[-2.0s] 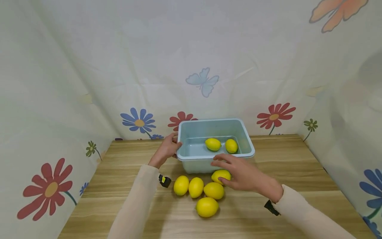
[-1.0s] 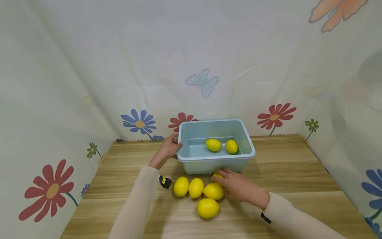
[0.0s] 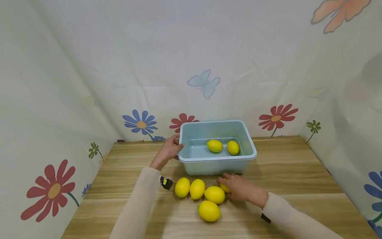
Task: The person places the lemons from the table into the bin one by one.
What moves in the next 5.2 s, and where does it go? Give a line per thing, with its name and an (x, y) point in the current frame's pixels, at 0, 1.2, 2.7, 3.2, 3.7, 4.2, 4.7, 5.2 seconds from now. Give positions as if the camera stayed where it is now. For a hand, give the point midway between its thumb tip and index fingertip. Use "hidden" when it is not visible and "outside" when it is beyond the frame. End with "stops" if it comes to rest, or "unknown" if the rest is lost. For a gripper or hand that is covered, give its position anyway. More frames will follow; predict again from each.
yellow lemon: (226, 186) (228, 178) (225, 137) (221, 129) (219, 123) (218, 125) (220, 130) (223, 153)
right hand: (218, 187) (217, 177) (215, 138) (212, 130) (210, 126) (210, 129) (213, 134) (215, 135)

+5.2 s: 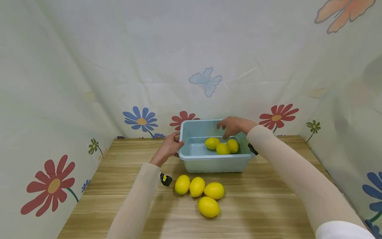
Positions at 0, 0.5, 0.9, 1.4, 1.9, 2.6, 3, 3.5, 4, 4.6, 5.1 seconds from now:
left hand: (180, 136) (180, 137) (180, 137) (180, 137) (180, 137) (180, 137) (181, 137) (180, 137) (180, 136) (177, 133) (188, 151)
right hand: (215, 134) (215, 130) (218, 130) (221, 135) (234, 133) (248, 133) (247, 135) stops

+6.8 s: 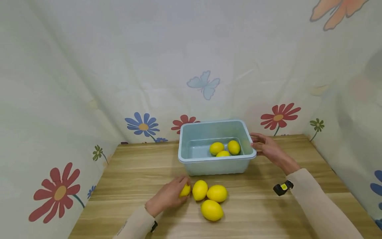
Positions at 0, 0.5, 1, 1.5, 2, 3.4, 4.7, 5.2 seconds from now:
yellow lemon: (184, 190) (184, 192) (179, 192) (184, 182) (185, 171) (194, 137) (201, 133) (196, 150)
left hand: (186, 189) (186, 190) (182, 190) (187, 182) (188, 172) (196, 139) (203, 134) (205, 134)

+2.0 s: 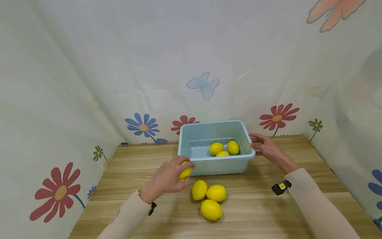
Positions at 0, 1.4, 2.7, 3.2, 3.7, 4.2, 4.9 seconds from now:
yellow lemon: (184, 171) (193, 137) (200, 133) (194, 149) stops
left hand: (187, 171) (196, 139) (203, 134) (204, 134) (202, 135) (200, 136) (202, 144)

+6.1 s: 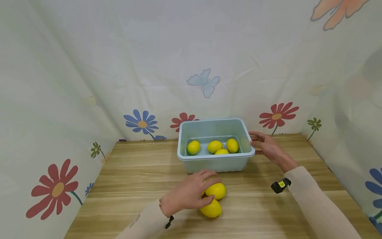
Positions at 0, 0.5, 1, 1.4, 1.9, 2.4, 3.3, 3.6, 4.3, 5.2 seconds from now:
yellow lemon: (211, 208) (211, 209) (212, 209) (210, 213) (210, 216) (208, 212) (201, 184) (199, 172) (199, 145) (205, 124)
left hand: (213, 187) (214, 205) (213, 211) (213, 216) (212, 219) (210, 214) (204, 186) (201, 174) (202, 146) (206, 125)

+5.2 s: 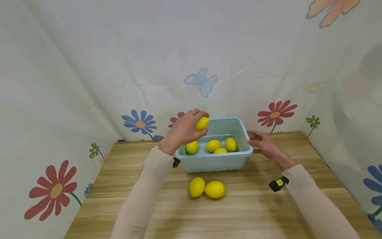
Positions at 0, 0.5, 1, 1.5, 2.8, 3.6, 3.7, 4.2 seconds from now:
yellow lemon: (202, 123) (202, 120) (201, 123) (199, 130) (200, 153) stops
left hand: (203, 124) (203, 121) (201, 126) (201, 131) (203, 133) (204, 135) (204, 136) (203, 149)

